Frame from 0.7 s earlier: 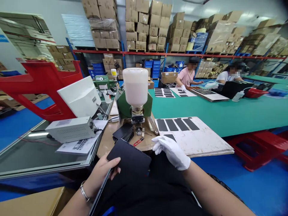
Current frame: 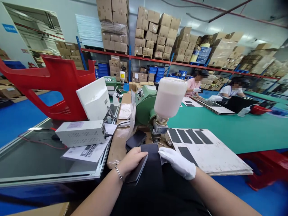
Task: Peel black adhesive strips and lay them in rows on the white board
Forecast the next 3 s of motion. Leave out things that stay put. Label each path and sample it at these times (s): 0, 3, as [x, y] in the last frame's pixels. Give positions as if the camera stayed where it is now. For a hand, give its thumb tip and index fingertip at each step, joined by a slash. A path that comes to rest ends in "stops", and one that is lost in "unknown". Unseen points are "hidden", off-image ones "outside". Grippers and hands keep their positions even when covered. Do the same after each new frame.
black rectangular sheet: [152, 162] [146, 139]
right hand: [159, 152]/[155, 157] [152, 138]/[147, 138]

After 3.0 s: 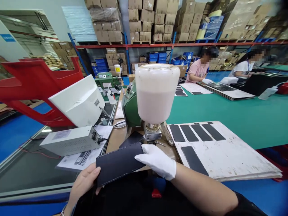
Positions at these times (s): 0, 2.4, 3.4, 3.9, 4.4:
black rectangular sheet: [121, 163] [211, 158] stops
black rectangular sheet: hidden [154, 181] [173, 152] [170, 146] [121, 158]
black rectangular sheet: hidden hidden [144, 180] [146, 180] [103, 204]
right hand: [134, 157]/[130, 155] [187, 147]/[185, 140] [195, 147]/[190, 145] [183, 146]/[184, 154] [138, 155]/[134, 158]

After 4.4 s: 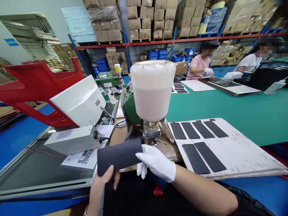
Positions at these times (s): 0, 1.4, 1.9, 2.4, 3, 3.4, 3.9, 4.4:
black rectangular sheet: [120, 156] [156, 167] [166, 146] [122, 162] [160, 171] [172, 161] [130, 173] [222, 146]
black rectangular sheet: [103, 201] [135, 199] [139, 171] [136, 176] [132, 184] [130, 170] [92, 194] [138, 173]
left hand: [118, 163]/[116, 181] [153, 179]/[155, 178] [151, 143]/[150, 150] [106, 163]/[108, 171] [156, 162]/[152, 170] [147, 148]/[158, 141] [97, 170]/[117, 153] [149, 157]/[157, 163]
right hand: [136, 153]/[133, 156] [159, 156]/[163, 151] [177, 144]/[176, 144] [135, 158]/[129, 151] [166, 173]/[165, 163] [170, 152]/[167, 147] [127, 167]/[123, 160] [216, 141]/[212, 130]

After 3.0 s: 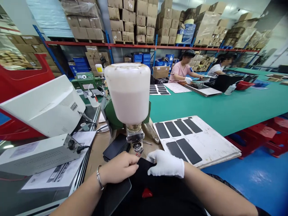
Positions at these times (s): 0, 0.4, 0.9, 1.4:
black rectangular sheet: [145, 175] [155, 163] [111, 185] [197, 142]
black rectangular sheet: [113, 196] [111, 181] outside [123, 182]
left hand: [140, 166]/[136, 176] [130, 153]/[143, 144] [69, 189]/[97, 164] [134, 162]/[143, 167]
right hand: [151, 176]/[150, 166] [153, 154]/[150, 149] [107, 178]/[103, 171] [193, 138]/[190, 128]

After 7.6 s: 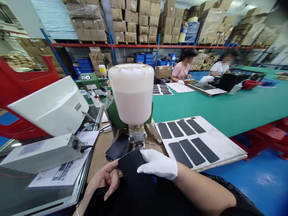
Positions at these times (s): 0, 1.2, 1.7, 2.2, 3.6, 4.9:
black rectangular sheet: [136, 174] [217, 147] stops
black rectangular sheet: [97, 201] hidden [156, 150] [116, 157] [116, 181] [104, 164]
right hand: [138, 173]/[130, 164] [147, 191]/[149, 183] [167, 146]/[174, 165] [128, 152]/[134, 169] [114, 164]/[108, 163] [117, 163]/[114, 161]

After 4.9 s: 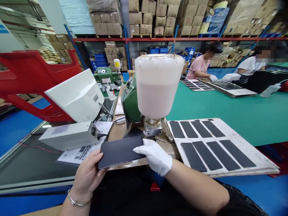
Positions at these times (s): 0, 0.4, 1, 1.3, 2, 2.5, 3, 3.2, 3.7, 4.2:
black rectangular sheet: [122, 151] [128, 166] [168, 165] [171, 159] [129, 173] [136, 172] [138, 171] [139, 166] [141, 158] [140, 157]
small thin brush: [160, 140] [160, 140] [160, 140] [160, 140] [160, 140] [158, 138] [163, 146] [166, 149] [146, 163] [146, 163]
left hand: [107, 154]/[109, 155] [120, 167]/[122, 163] [149, 141]/[157, 152] [148, 136]/[159, 149] [124, 163]/[125, 152] [134, 161]/[133, 155] [138, 161]/[137, 153] [139, 159]/[138, 152] [140, 161]/[139, 162] [139, 162]/[138, 163]
right hand: [134, 151]/[131, 149] [142, 154]/[140, 149] [166, 156]/[160, 148] [168, 149]/[164, 144] [128, 165]/[122, 154] [158, 144]/[162, 143] [160, 138]/[161, 137] [170, 151]/[171, 153] [154, 169]/[157, 173] [155, 169]/[158, 173]

